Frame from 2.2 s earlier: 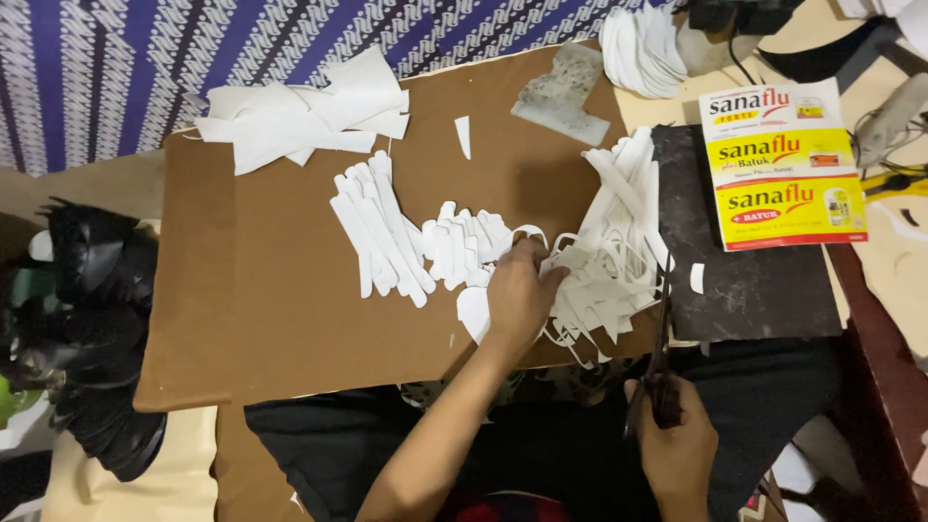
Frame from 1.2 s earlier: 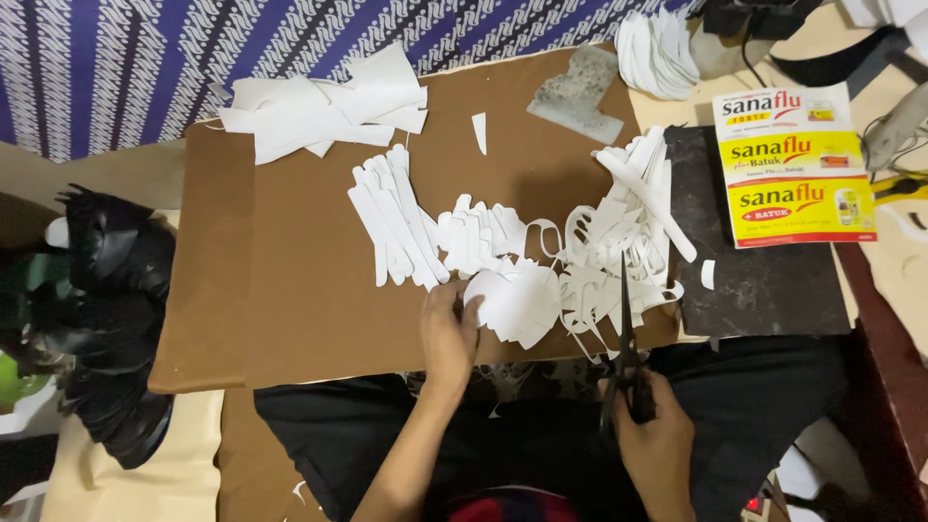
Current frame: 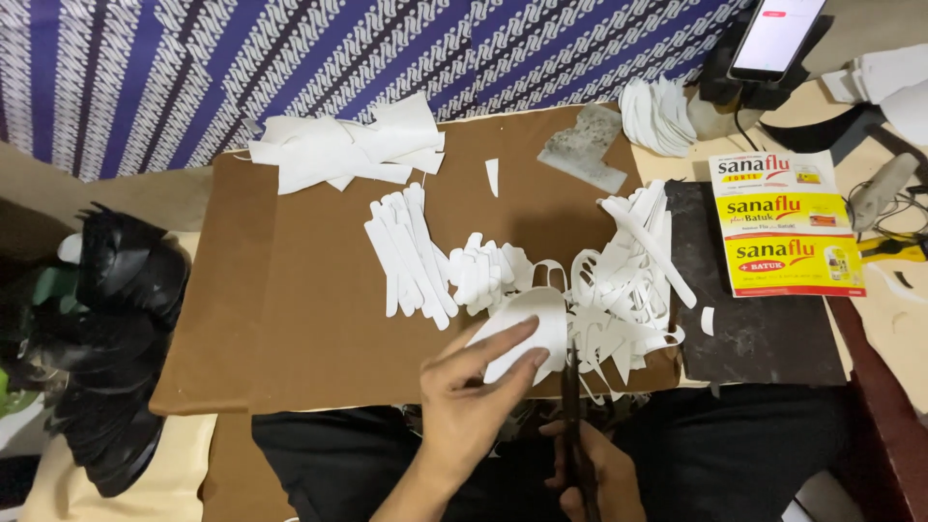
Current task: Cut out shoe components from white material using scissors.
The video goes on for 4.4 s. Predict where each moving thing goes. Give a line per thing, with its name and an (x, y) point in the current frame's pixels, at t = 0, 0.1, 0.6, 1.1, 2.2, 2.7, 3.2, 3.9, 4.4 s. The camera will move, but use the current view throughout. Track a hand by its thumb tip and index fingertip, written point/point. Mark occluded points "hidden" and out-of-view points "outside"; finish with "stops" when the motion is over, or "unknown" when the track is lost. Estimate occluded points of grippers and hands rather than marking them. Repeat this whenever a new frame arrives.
black scissors: (571, 399) (567, 402) (576, 412) (577, 413) (591, 421) (602, 418) (603, 415) (594, 413) (590, 420)
white material piece: (525, 334) (527, 336) (539, 346) (536, 348) (558, 370) (568, 389) (558, 363) (546, 344) (552, 326)
left hand: (541, 355)/(531, 323) (546, 359)/(536, 327) (554, 372)/(544, 341) (554, 373)/(542, 343) (573, 400)/(564, 356) (578, 416)/(579, 375) (544, 387)/(550, 349) (519, 359)/(523, 325) (559, 378)/(547, 334)
right hand: (571, 461)/(541, 427) (568, 463)/(538, 431) (579, 486)/(543, 461) (550, 481)/(557, 479) (576, 481)/(573, 485) (593, 469)/(572, 484) (581, 445)/(578, 475) (579, 479)/(587, 501) (574, 483)/(572, 500)

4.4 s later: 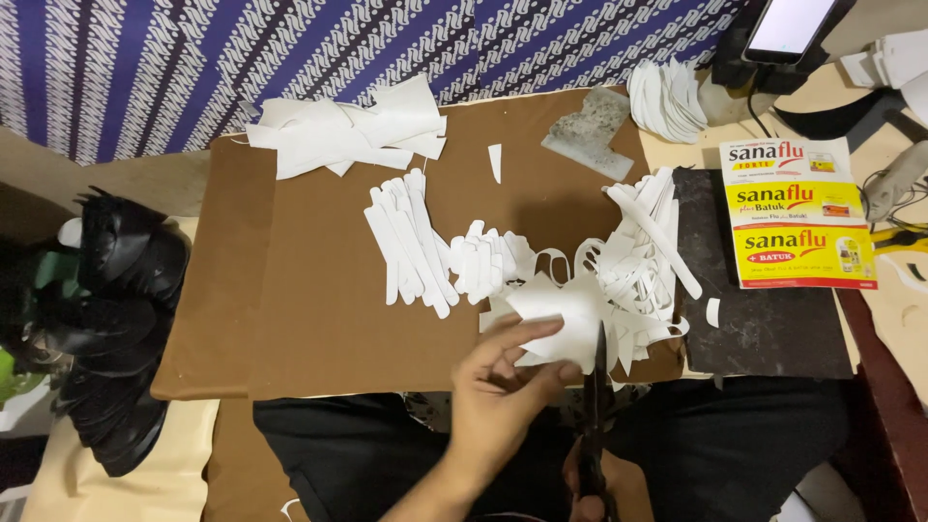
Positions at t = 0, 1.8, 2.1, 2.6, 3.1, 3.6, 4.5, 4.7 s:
white material piece: (560, 319) (575, 341) (594, 353) (600, 371) (589, 366) (577, 364) (574, 348) (578, 349)
left hand: (567, 372)/(555, 327) (577, 368)/(572, 335) (590, 382)/(589, 348) (591, 395)/(598, 365) (566, 382)/(593, 364) (593, 363)/(587, 380) (595, 355)/(595, 357) (597, 357)/(594, 358)
right hand: (577, 474)/(575, 491) (577, 420)/(570, 469) (587, 457)/(570, 449) (599, 452)/(572, 456) (621, 479)/(584, 485) (602, 480)/(567, 487) (604, 473)/(582, 481) (645, 474)/(576, 453)

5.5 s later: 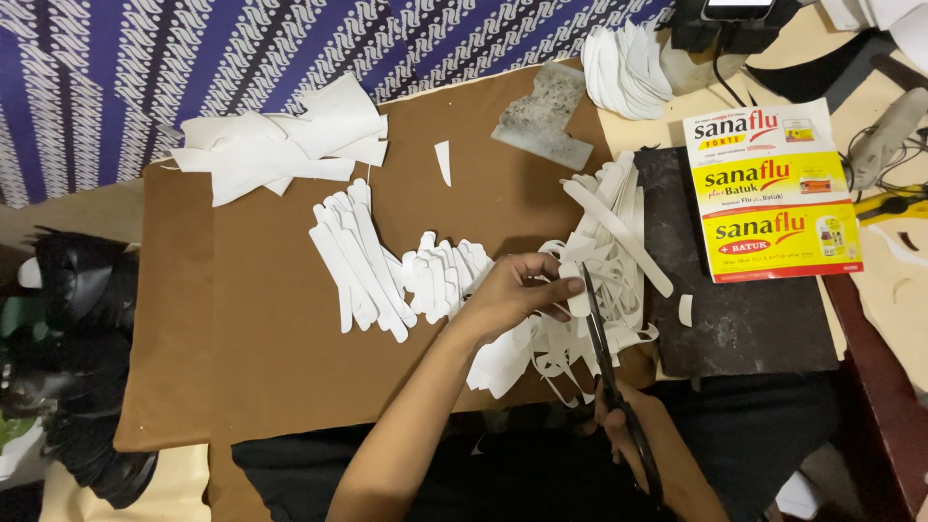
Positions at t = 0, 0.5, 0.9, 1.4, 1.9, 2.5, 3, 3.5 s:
black scissors: (608, 370) (602, 364) (632, 336) (685, 362) (642, 394) (589, 389) (575, 396) (585, 403)
white material piece: (574, 289) (554, 282) (437, 262) hidden hidden hidden hidden hidden
white material piece: hidden hidden (503, 325) (511, 312) (560, 256) (507, 269) (528, 311) (542, 358)
left hand: (581, 287)/(555, 294) (560, 282)/(537, 291) (447, 264)/(433, 242) (603, 287)/(563, 283) (549, 246)/(531, 227) (511, 268)/(504, 242) (523, 324)/(527, 286) (536, 387)/(541, 343)
right hand: (591, 400)/(589, 414) (582, 385)/(586, 395) (606, 370)/(618, 361) (654, 390)/(660, 376) (626, 417)/(624, 391) (579, 450)/(574, 435) (559, 458)/(552, 425) (558, 473)/(550, 447)

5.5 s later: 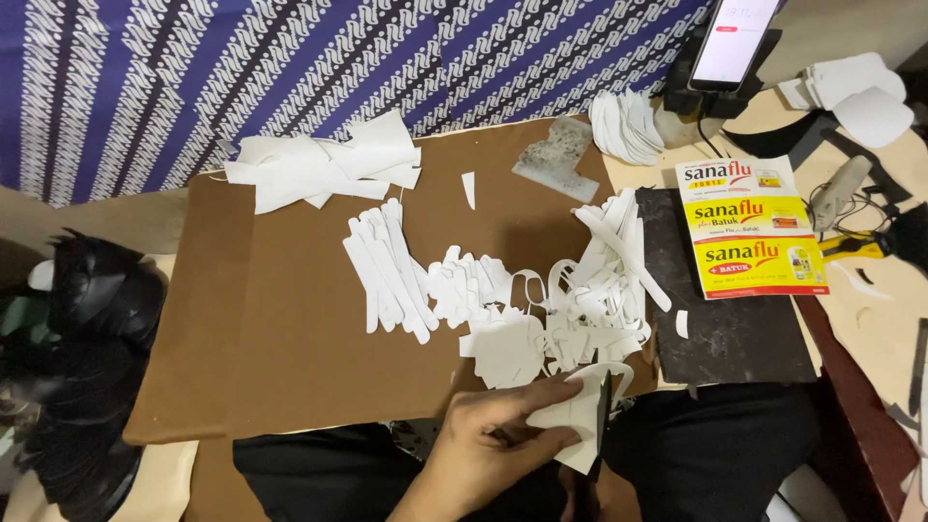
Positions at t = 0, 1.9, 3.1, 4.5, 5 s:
white material piece: (574, 415) (544, 387) (567, 334) (581, 368) (582, 385)
left hand: (576, 439)/(575, 391) (518, 397)/(530, 329) (578, 374)/(564, 350) (575, 405)/(575, 366) (582, 388)/(566, 385)
right hand: (573, 447)/(558, 487) outside/(588, 520) (593, 518)/(550, 504) (581, 461)/(577, 505) (580, 481)/(580, 513)

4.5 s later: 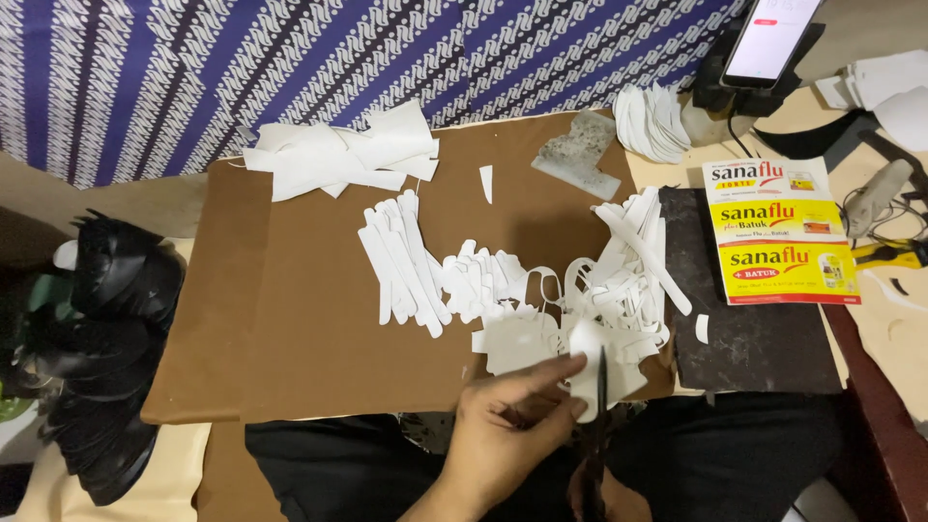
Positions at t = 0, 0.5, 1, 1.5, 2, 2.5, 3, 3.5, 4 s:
black scissors: (599, 431) (598, 437) (600, 439) (598, 432) (599, 437) (601, 425) (606, 427) (618, 411) (655, 411)
white material piece: (586, 368) (586, 385) (587, 399) (579, 388) (565, 393) (566, 367) (577, 338) (478, 301) hidden
left hand: (577, 405)/(579, 366) (585, 388)/(569, 384) (593, 397)/(575, 413) (582, 387)/(575, 398) (587, 392)/(579, 399) (590, 375)/(590, 375) (592, 350)/(578, 361) (495, 312)/(491, 293) (529, 334)/(509, 322)
right hand: (583, 459)/(576, 502) (580, 480)/(579, 511) (582, 466)/(575, 502) outside (584, 465)/(562, 504) (623, 506)/(579, 506) (619, 493)/(599, 496) (600, 433)/(597, 440) (631, 428)/(626, 452)

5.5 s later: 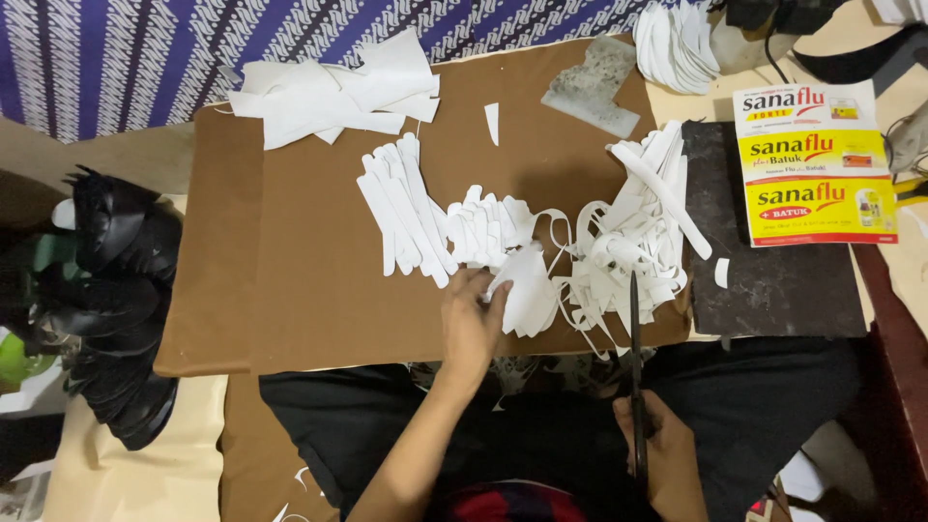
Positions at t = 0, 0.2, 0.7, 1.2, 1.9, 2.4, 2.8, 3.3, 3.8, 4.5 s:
black scissors: (637, 374) (625, 370) (571, 386) (588, 391) (591, 378) (598, 381) stops
white material piece: (519, 283) (499, 254) (566, 277) (598, 317) (595, 317) (602, 330) (619, 341) (595, 342) (587, 342) (566, 329)
left hand: (505, 281)/(500, 284) (499, 270)/(460, 232) (542, 312)/(536, 267) (574, 358)/(567, 320) (574, 354)/(567, 314) (582, 364)/(578, 326) (591, 377)/(591, 339) (580, 358)/(584, 323) (566, 355)/(578, 322) (545, 336)/(556, 301)
right hand: (614, 399)/(610, 411) (625, 396)/(606, 406) (574, 456)/(546, 420) (589, 457)/(549, 418) (571, 431)/(565, 442) (576, 427)/(568, 424) (572, 415)/(564, 405) (578, 416)/(573, 438) (615, 449)/(581, 442) (594, 411)/(596, 465)

